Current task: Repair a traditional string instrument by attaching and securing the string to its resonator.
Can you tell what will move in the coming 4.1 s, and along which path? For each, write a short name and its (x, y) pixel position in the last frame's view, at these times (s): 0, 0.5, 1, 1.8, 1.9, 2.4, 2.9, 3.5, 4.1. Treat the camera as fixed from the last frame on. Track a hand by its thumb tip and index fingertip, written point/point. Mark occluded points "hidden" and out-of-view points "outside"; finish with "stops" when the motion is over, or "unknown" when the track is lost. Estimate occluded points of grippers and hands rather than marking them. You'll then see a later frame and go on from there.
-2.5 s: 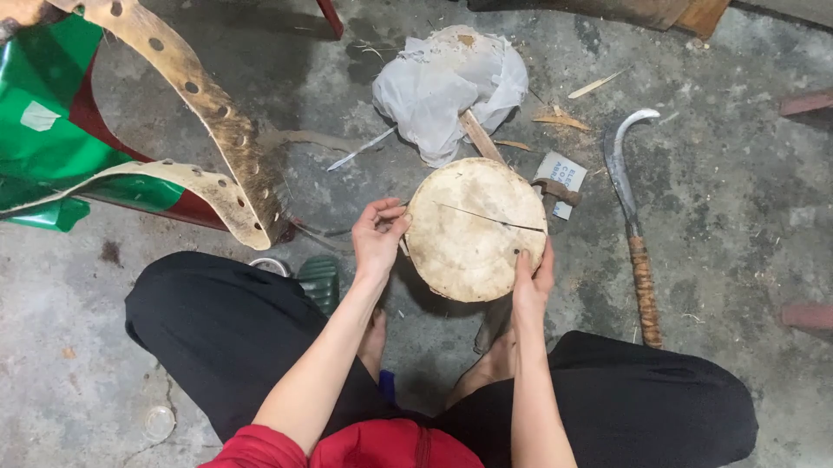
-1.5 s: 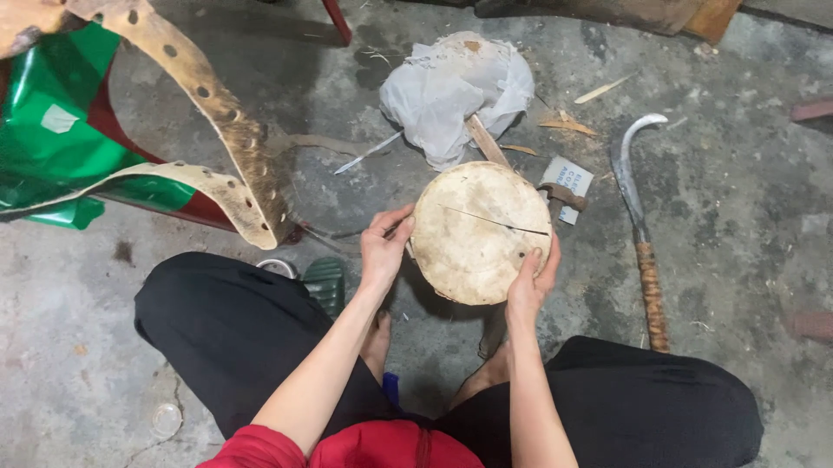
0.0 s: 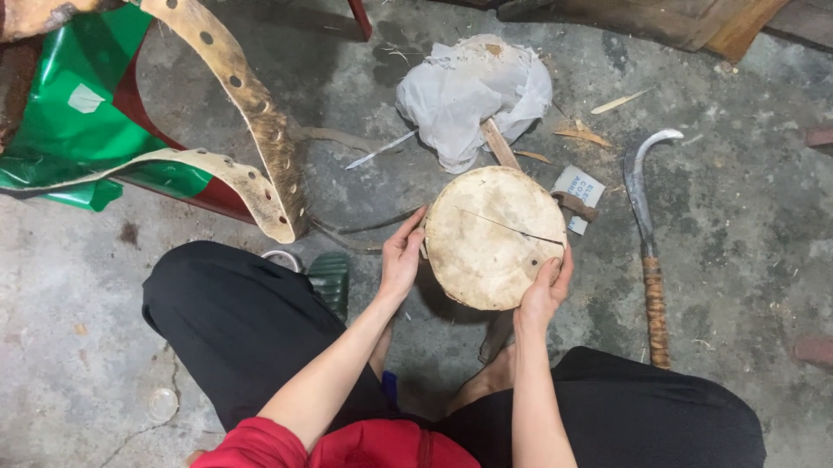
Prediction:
left hand: (422, 228)/(424, 208) (418, 233)/(422, 210) (401, 219)/(425, 207) (432, 215)/(431, 194) (431, 215)/(427, 194) (412, 215)/(424, 197) (430, 218)/(434, 200) stops

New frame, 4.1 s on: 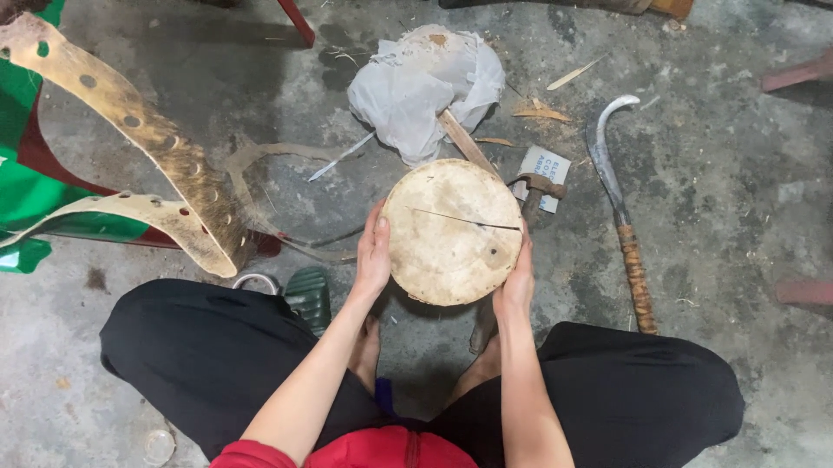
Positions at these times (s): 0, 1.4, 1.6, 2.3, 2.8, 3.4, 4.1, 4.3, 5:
right hand: (527, 241)/(521, 218) (519, 221)/(523, 205) (550, 228)/(549, 212) (516, 255)/(531, 240) (465, 260)/(486, 242) (389, 269)/(407, 259) (392, 267)/(398, 257) (390, 267)/(398, 260) (396, 271)/(403, 259)

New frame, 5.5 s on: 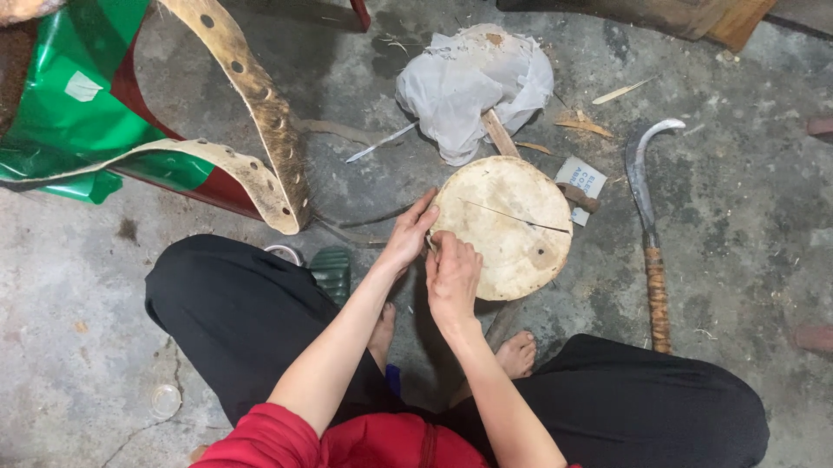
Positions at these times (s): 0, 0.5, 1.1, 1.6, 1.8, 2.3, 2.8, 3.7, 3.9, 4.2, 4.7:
left hand: (435, 208)/(436, 190) (436, 206)/(435, 189) (434, 210)/(434, 191) (434, 210)/(434, 191) (436, 209)/(437, 192) (436, 211)/(436, 192) (437, 211)/(436, 192) (439, 212)/(438, 192) (439, 211)/(437, 191) (440, 211)/(437, 191) (442, 216)/(421, 210)
right hand: (431, 256)/(434, 245) (417, 284)/(418, 278) (444, 255)/(435, 265) (442, 255)/(436, 257) (439, 256)/(435, 256) (435, 256)/(433, 253) (437, 255)/(434, 252) (444, 252)/(435, 248) (443, 252)/(435, 247) (447, 251)/(437, 244) (449, 248)/(439, 244)

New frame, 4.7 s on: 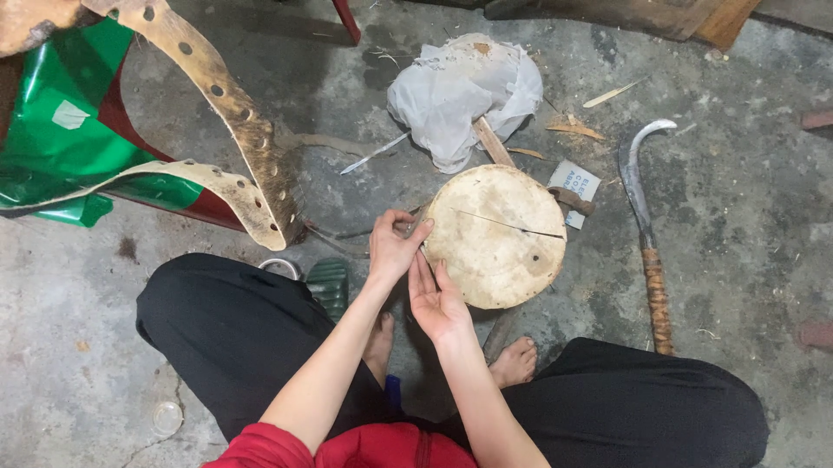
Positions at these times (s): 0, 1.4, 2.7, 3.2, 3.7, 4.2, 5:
left hand: (434, 225)/(413, 220) (430, 220)/(414, 226) (429, 224)/(412, 224) (425, 246)/(415, 219) (423, 245)/(411, 226) (422, 245)/(417, 233) (425, 233)/(419, 228)
right hand: (441, 257)/(432, 254) (435, 265)/(431, 266) (427, 249)/(422, 255) stops

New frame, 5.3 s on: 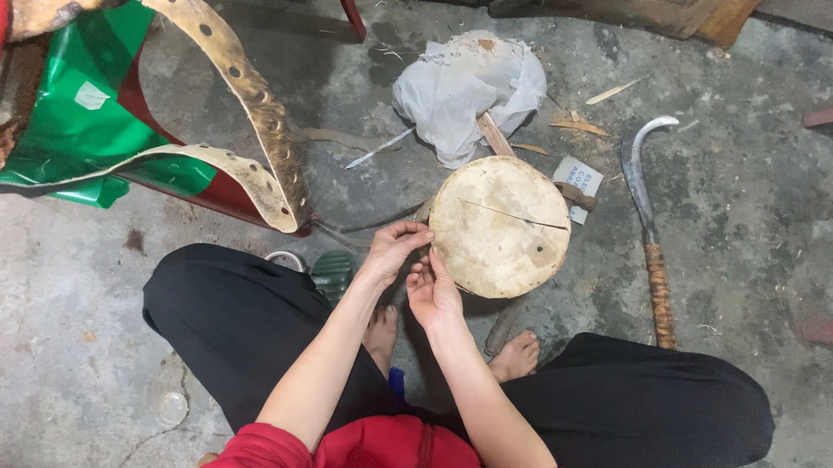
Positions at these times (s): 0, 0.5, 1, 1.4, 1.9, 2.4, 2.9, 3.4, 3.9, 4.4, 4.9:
left hand: (430, 232)/(424, 227) (433, 234)/(424, 231) (433, 234)/(424, 231) (430, 235)/(424, 230) (429, 236)/(422, 233) (431, 235)/(424, 232) (427, 240)/(406, 219) (428, 235)/(419, 215) (424, 234)/(421, 218) (425, 233)/(422, 208) (424, 233)/(423, 209)
right hand: (431, 247)/(430, 257) (411, 288)/(435, 252) (408, 294)/(435, 251) (412, 292)/(433, 249) (412, 293)/(432, 250) (410, 293)/(435, 247) (413, 294)/(428, 248) (413, 293)/(428, 250) (416, 293)/(428, 251) (418, 297)/(428, 263) (419, 301)/(429, 264)

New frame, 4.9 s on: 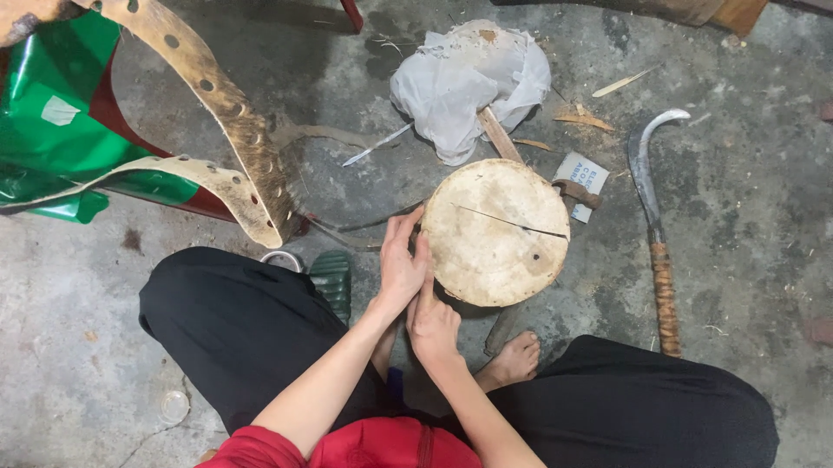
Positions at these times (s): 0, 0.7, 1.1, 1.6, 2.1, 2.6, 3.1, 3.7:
left hand: (423, 236)/(422, 210) (425, 235)/(422, 211) (425, 230)/(424, 215) (423, 231)/(416, 207) (432, 236)/(420, 235) (430, 240)/(420, 235) (430, 239)/(420, 235) (425, 242)/(420, 242)

